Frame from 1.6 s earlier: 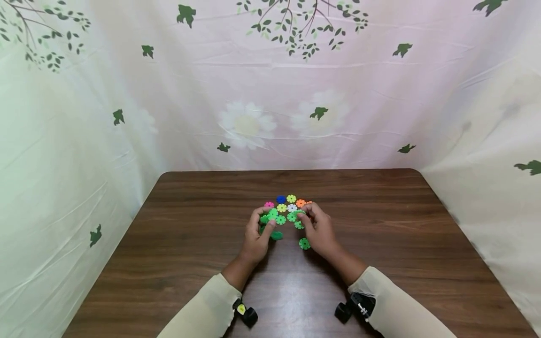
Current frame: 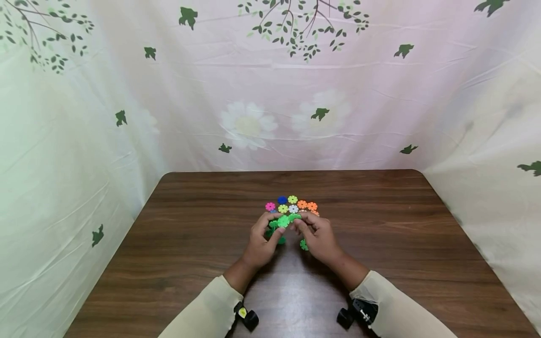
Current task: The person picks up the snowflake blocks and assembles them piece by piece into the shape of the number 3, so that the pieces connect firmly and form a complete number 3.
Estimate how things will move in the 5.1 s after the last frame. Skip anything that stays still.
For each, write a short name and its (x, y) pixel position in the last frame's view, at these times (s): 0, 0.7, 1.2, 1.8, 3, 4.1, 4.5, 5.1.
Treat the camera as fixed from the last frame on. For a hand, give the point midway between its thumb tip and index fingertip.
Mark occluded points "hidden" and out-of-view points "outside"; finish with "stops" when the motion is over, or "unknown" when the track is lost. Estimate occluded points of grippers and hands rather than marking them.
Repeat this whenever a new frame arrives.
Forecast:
green snowflake block assembly: (277, 224) (278, 225) (276, 223) (268, 218) stops
green snowflake block: (294, 217) (293, 219) (291, 218) (279, 210) hidden hidden hidden hidden
green snowflake block: (299, 225) (299, 225) (299, 225) (299, 225) (301, 225) (303, 220) (300, 216) (299, 214)
left hand: (288, 223) (290, 225) (286, 221) (276, 215) stops

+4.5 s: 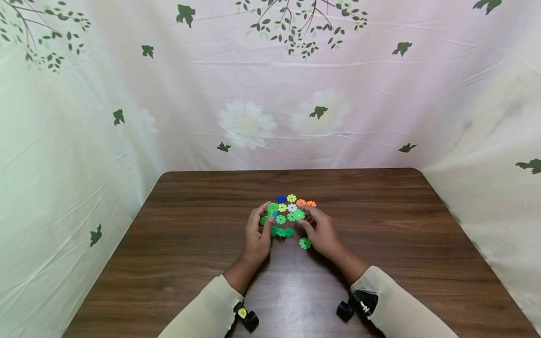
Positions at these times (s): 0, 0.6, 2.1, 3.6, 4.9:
green snowflake block: (298, 215) (297, 213) (294, 214) (276, 207) hidden
left hand: (275, 211) (277, 213) (284, 218) (270, 212) (273, 212)
right hand: (302, 216) (300, 214) (297, 213) (301, 228) (306, 247)

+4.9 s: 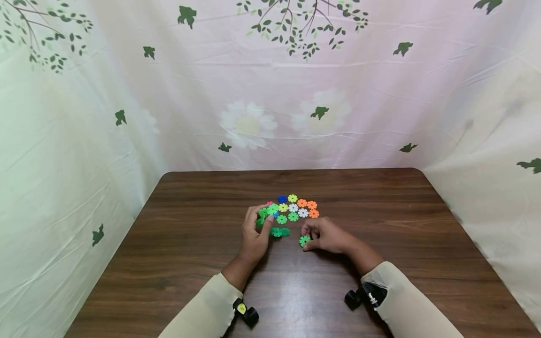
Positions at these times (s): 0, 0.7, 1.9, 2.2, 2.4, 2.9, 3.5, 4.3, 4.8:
green snowflake block assembly: (264, 215) (264, 216) (270, 218) (270, 219) (271, 220) (273, 222) (275, 224) (276, 223) (262, 215)
green snowflake block: (304, 240) (300, 232) (297, 214) (297, 214) (296, 213) (295, 214) (293, 217) (294, 217) (280, 208)
left hand: (274, 212) (275, 213) (281, 217) (282, 217) (283, 219) (286, 220) (287, 223) (288, 221) (275, 212)
right hand: (307, 247) (302, 235) (302, 216) (303, 215) (302, 215) (300, 218) (299, 221) (299, 219) (303, 213)

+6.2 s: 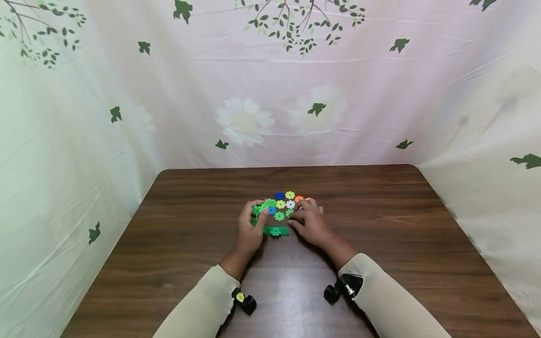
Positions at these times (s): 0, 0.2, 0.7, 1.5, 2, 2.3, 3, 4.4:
green snowflake block assembly: (258, 210) (257, 210) (256, 210) (257, 210) (259, 210) (261, 210) (266, 211) (274, 211)
right hand: (292, 222) (293, 223) (292, 221) (292, 210) (290, 207) (289, 206) (286, 206) (286, 209)

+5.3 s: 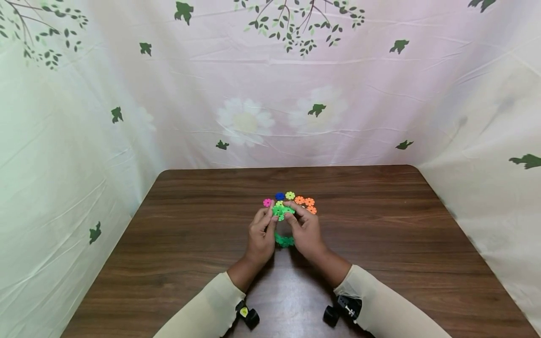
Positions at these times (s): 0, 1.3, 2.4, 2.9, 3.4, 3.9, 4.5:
green snowflake block assembly: (276, 212) (259, 208) stops
green snowflake block: (280, 217) (280, 217) (278, 216) (279, 219) (283, 218) (286, 205) (284, 204)
left hand: (279, 211) (266, 208) (271, 207) stops
right hand: (288, 209) (288, 210) (282, 219) (283, 223) (284, 220) (287, 210) (287, 211)

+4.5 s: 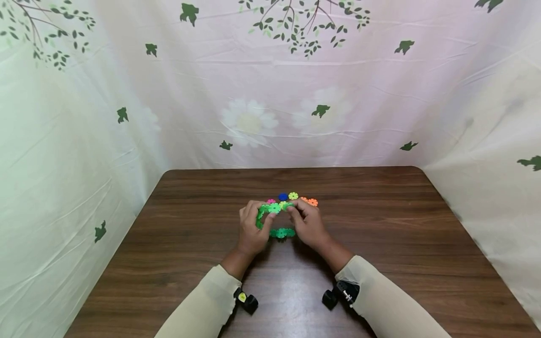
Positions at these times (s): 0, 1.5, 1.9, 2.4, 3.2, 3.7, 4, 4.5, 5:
green snowflake block: (287, 205) (284, 206) (276, 202) hidden hidden hidden hidden hidden hidden
right hand: (290, 212) (288, 213) (297, 202) (302, 198) (297, 200) (291, 203) stops

